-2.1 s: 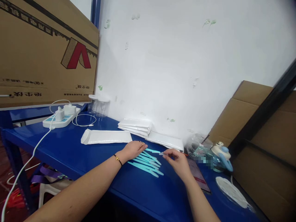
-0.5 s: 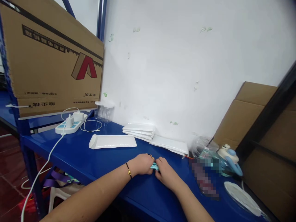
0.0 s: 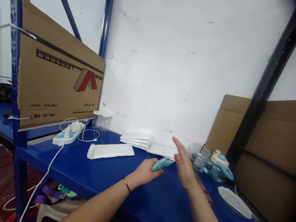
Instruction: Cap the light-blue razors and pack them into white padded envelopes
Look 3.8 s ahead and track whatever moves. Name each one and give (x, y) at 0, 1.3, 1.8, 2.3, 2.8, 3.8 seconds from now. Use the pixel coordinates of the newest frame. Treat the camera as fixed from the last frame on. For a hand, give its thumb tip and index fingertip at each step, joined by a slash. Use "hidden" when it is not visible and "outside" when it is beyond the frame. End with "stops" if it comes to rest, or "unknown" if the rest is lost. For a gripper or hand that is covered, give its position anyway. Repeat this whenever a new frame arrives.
bunch of light-blue razors: (162, 164) (177, 188) (182, 192) (184, 168) (159, 140) hidden
white padded envelope: (111, 151) (119, 162) (126, 184) (152, 185) (139, 163) (133, 196)
left hand: (162, 172)/(159, 170) (110, 168)/(113, 170) (118, 201)/(144, 175) (141, 197)/(158, 182) (144, 160)/(158, 146) (147, 167)/(153, 163)
right hand: (169, 156)/(169, 142) (170, 174)/(169, 172) (173, 178)/(171, 179) (178, 157)/(172, 161) (145, 143)/(146, 144) outside

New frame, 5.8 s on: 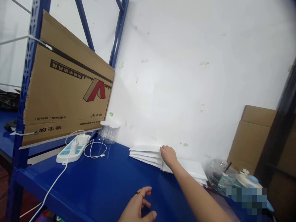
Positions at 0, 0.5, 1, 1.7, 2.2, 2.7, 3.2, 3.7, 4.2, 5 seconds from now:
white padded envelope: (147, 148) (150, 183) (167, 184) (161, 168) (163, 151) (132, 171) stops
bunch of light-blue razors: hidden hidden hidden (175, 205) (168, 208) (172, 209) (176, 206) (175, 209) (180, 208) (170, 205)
left hand: (154, 215)/(151, 188) (144, 167)/(143, 166) (164, 168)/(156, 160) (165, 149)/(156, 141) (175, 149)/(167, 134) (152, 188)/(151, 163) (178, 217)/(176, 195) (177, 216)/(176, 200) (174, 206)/(172, 192) (168, 187)/(167, 189)
right hand: (164, 151)/(161, 152) (180, 198)/(171, 192) outside/(179, 188) (185, 215)/(174, 198) (187, 218)/(174, 197) (191, 202)/(185, 185) (181, 220)/(175, 194) (181, 216)/(172, 200) (188, 212)/(180, 193) (179, 191)/(179, 192)

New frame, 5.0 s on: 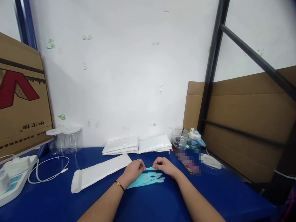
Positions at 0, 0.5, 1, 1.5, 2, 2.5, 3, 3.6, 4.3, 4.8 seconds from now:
left hand: (144, 168)/(144, 170) (138, 165)/(139, 165) (144, 173)/(142, 173) (143, 167)/(141, 167) (142, 167)/(141, 167) (144, 173)/(141, 169) (138, 168)/(137, 166) (143, 175)/(142, 176) (147, 175)/(144, 173) (140, 167)/(139, 165)
right hand: (153, 167)/(153, 168) (160, 165)/(161, 165) (155, 169)/(155, 170) (158, 166)/(157, 165) (157, 165)/(157, 167) (156, 170)/(157, 168) (162, 165)/(163, 165) (153, 171)/(153, 172) (159, 179)/(160, 175) (162, 166)/(164, 166)

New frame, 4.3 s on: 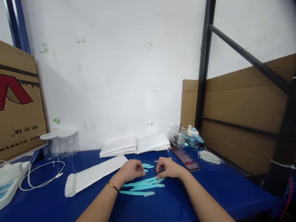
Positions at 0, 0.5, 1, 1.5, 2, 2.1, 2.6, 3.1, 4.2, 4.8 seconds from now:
light-blue razor: (137, 193) (137, 193) (137, 193) (137, 193) (137, 193) (137, 193) (137, 193) (137, 193) (143, 175) (140, 157)
left hand: (144, 174)/(142, 172) (138, 167)/(136, 165) (141, 180)/(140, 179) (141, 172)/(139, 167) (142, 179)/(142, 178) (139, 174)/(139, 174) (145, 185)/(143, 179) (135, 173)/(136, 173) (138, 182)/(138, 178) (139, 160)/(140, 165)
right hand: (157, 177)/(158, 173) (160, 164)/(162, 164) (149, 177)/(152, 177) (159, 173)/(161, 170) (158, 179)/(160, 176) (158, 175)/(161, 173) (160, 188)/(161, 182) (160, 171)/(161, 169) (152, 172)/(154, 174) (165, 160)/(165, 161)

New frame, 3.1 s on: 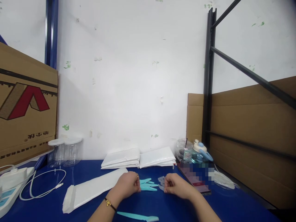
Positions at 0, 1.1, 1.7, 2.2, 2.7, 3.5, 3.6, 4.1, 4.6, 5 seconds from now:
light-blue razor: (138, 216) (146, 194) (144, 172) (143, 176) (145, 186) (143, 186) (143, 186) (146, 187) outside outside
clear razor cap: hidden hidden hidden (168, 180) (160, 186) (161, 179) (161, 179) (155, 188) (162, 215) (162, 215)
left hand: (138, 191)/(139, 190) (142, 202)/(141, 197) (144, 176)/(144, 181) (144, 177)/(144, 184) (145, 186)/(140, 194) (143, 188)/(143, 190) (143, 188)/(143, 190) (144, 189)/(145, 191) (139, 193)/(140, 192) (136, 194)/(138, 194)
right hand: (165, 191)/(166, 189) (156, 191)/(159, 194) (171, 179)/(171, 179) (168, 180)/(166, 181) (162, 189)/(161, 190) (164, 188)/(163, 188) (163, 185)/(162, 187) (159, 190)/(158, 191) (169, 183)/(169, 185) (169, 192)/(168, 192)

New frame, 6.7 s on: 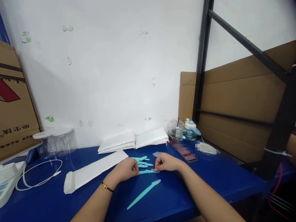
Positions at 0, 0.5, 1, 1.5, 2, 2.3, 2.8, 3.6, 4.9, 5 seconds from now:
light-blue razor: hidden (138, 167) (140, 165) (144, 170) (141, 172) stops
light-blue razor: hidden hidden hidden hidden (139, 161) (139, 161) (140, 159) (141, 159) (141, 170) (141, 170)
clear razor cap: hidden hidden (160, 161) (153, 169) stops
clear razor cap: hidden hidden hidden hidden (164, 157) (164, 156) (156, 155) (153, 155) (152, 169) (152, 169)
left hand: (136, 173)/(137, 174) (135, 167)/(134, 165) (135, 171)/(135, 172) (141, 172)/(140, 172) (135, 166)/(134, 164) (134, 167)/(133, 167) (136, 161)/(135, 162) (138, 160)/(137, 161) (134, 163)/(135, 162) (134, 163)/(135, 163)
right hand: (156, 172)/(156, 172) (164, 156)/(163, 158) (163, 163)/(162, 163) (156, 171)/(156, 170) (165, 152)/(164, 154) (166, 158)/(167, 158) (158, 156)/(158, 156) (155, 152)/(155, 154) (167, 159)/(166, 159) (166, 158)/(165, 158)

